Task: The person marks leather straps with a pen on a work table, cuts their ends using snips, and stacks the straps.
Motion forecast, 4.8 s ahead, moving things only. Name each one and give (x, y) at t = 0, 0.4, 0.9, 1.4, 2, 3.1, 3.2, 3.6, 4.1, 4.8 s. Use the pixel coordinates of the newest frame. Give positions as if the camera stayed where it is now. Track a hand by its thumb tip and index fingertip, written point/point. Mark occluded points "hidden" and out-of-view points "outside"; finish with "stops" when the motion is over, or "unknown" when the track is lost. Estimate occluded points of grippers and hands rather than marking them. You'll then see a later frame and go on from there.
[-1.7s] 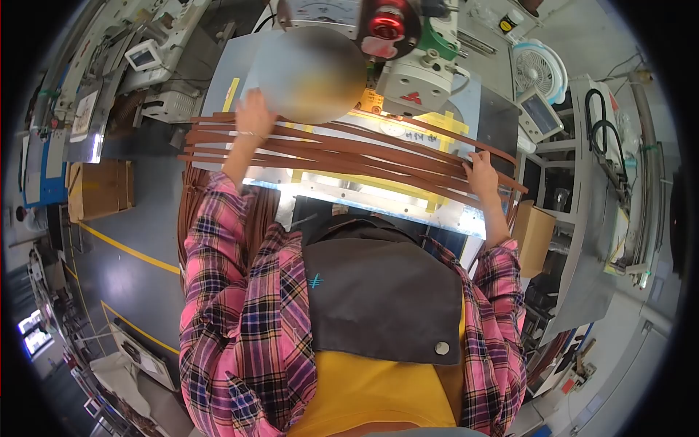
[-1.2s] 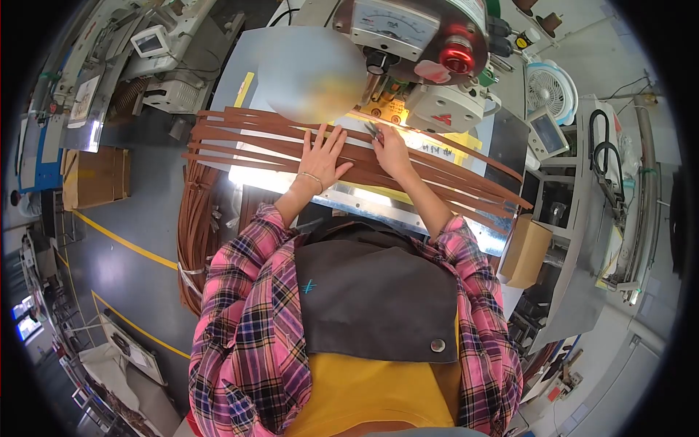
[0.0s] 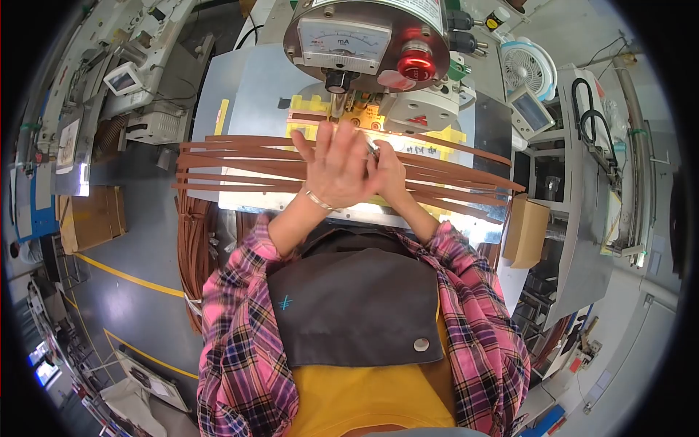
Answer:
small metal snips: (374, 152) (396, 166) (411, 171) (411, 176) (407, 174) (401, 168) (401, 169) (400, 169) (400, 168) (421, 169)
left hand: (382, 170)/(355, 127) (506, 72)/outside (420, 86)/(409, 46) (454, 72)/(464, 67) (445, 72)/(443, 66) (452, 74)/(453, 71) (451, 79)/(451, 73) (448, 87)/(446, 65) (357, 81)/(400, 57) (335, 139)/(354, 128)
right hand: (371, 156)/(377, 142) (394, 173)/(401, 159) (407, 177)/(415, 166) (407, 183)/(414, 171) (404, 183)/(410, 170) (400, 176)/(405, 164) (399, 176)/(405, 164) (397, 176)/(403, 164) (398, 177)/(403, 164) (417, 172)/(422, 164)

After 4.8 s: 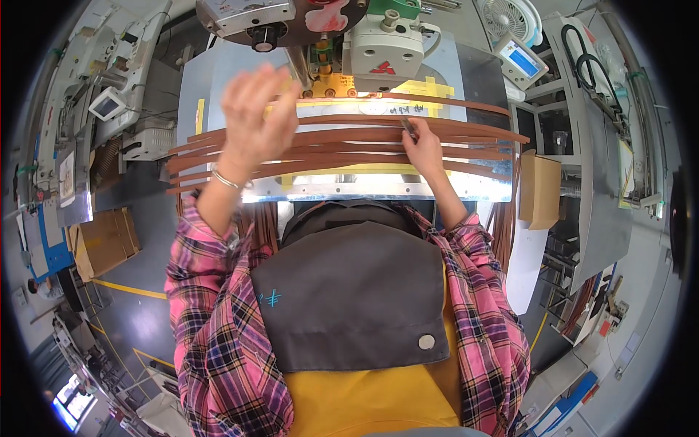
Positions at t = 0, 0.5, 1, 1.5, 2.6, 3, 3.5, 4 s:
brown leather strap: (410, 97) (410, 97) (410, 97) (410, 97) (410, 97) (410, 97) (460, 114) (468, 154)
small metal snips: (410, 129) (436, 126) (434, 128) (432, 127) (460, 134) (431, 116) (460, 113) (473, 144)
left hand: (290, 103)/(303, 84) (317, 119)/(316, 91) outside (304, 107)/(308, 89) (335, 159)/(318, 130) (308, 167)/(291, 142) (334, 163)/(313, 141) (402, 132)/(406, 138)
right hand: (406, 133)/(410, 124) (433, 129)/(437, 122) (433, 130)/(436, 123) (433, 131)/(437, 123) (454, 139)/(461, 127) (430, 123)/(434, 112) (459, 116)/(461, 108) (467, 158)/(463, 152)

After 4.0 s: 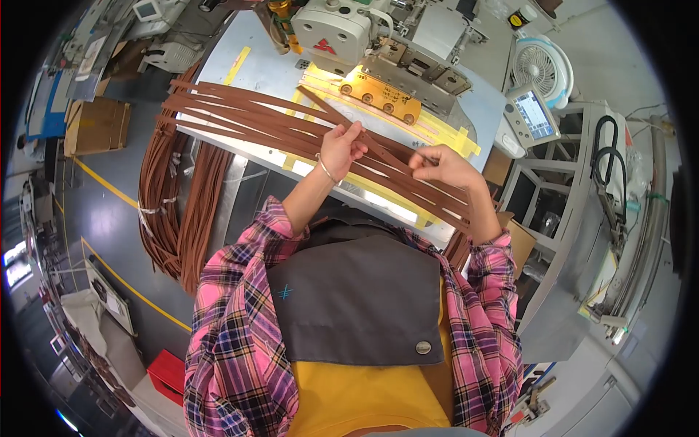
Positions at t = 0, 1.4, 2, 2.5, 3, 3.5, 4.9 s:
brown leather strap: (388, 156) (331, 136) (323, 137) (328, 144) (324, 140) (318, 140) (337, 146)
small metal snips: (424, 163) (376, 149) (378, 160) (383, 170) (376, 164) (373, 164) (381, 177)
left hand: (358, 124)/(362, 132) (293, 132)/(290, 113) (288, 135)/(291, 123) (284, 136)/(292, 127) (278, 132)/(286, 124) (273, 132)/(283, 120) (283, 136)/(286, 116)
right hand: (411, 173)/(410, 167) (355, 155)/(359, 139) (358, 163)/(361, 143) (363, 168)/(363, 144) (359, 164)/(357, 141) (352, 163)/(351, 141) (367, 172)/(365, 150)

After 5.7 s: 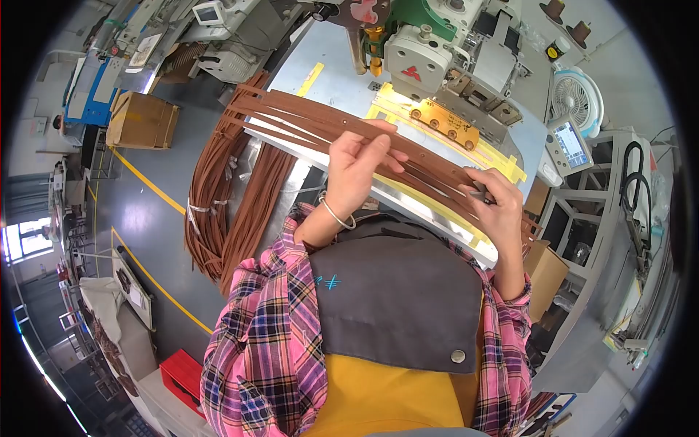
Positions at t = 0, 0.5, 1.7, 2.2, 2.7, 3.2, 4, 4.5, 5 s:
brown leather strap: (426, 160) (432, 159) (390, 195) (389, 227) (401, 225) (409, 227) (408, 226) (404, 223) (397, 221)
brown leather strap: hidden hidden (411, 144) (405, 143) (450, 142) (461, 145) (460, 146) (457, 146) (456, 142)
small metal snips: (481, 193) (486, 195) (512, 221) (423, 150) hidden hidden hidden hidden hidden
left hand: (382, 137)/(390, 129) (377, 130)/(383, 124) (255, 144)/(263, 153) (339, 149)/(353, 155) (379, 144)/(384, 128) (383, 126)/(393, 109) stops
right hand: (469, 191)/(470, 171) (478, 192)/(478, 171) (503, 214)/(506, 220) (422, 156)/(423, 147) (498, 173)/(500, 170) (517, 180)/(519, 177) stops

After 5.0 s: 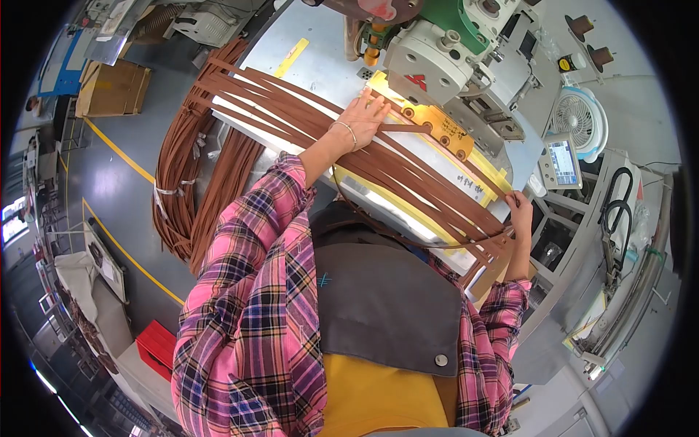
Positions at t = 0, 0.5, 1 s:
brown leather strap: (380, 229) (374, 225) (368, 216)
right hand: (507, 197)/(508, 194) (496, 187)/(495, 173) (469, 179)/(476, 165)

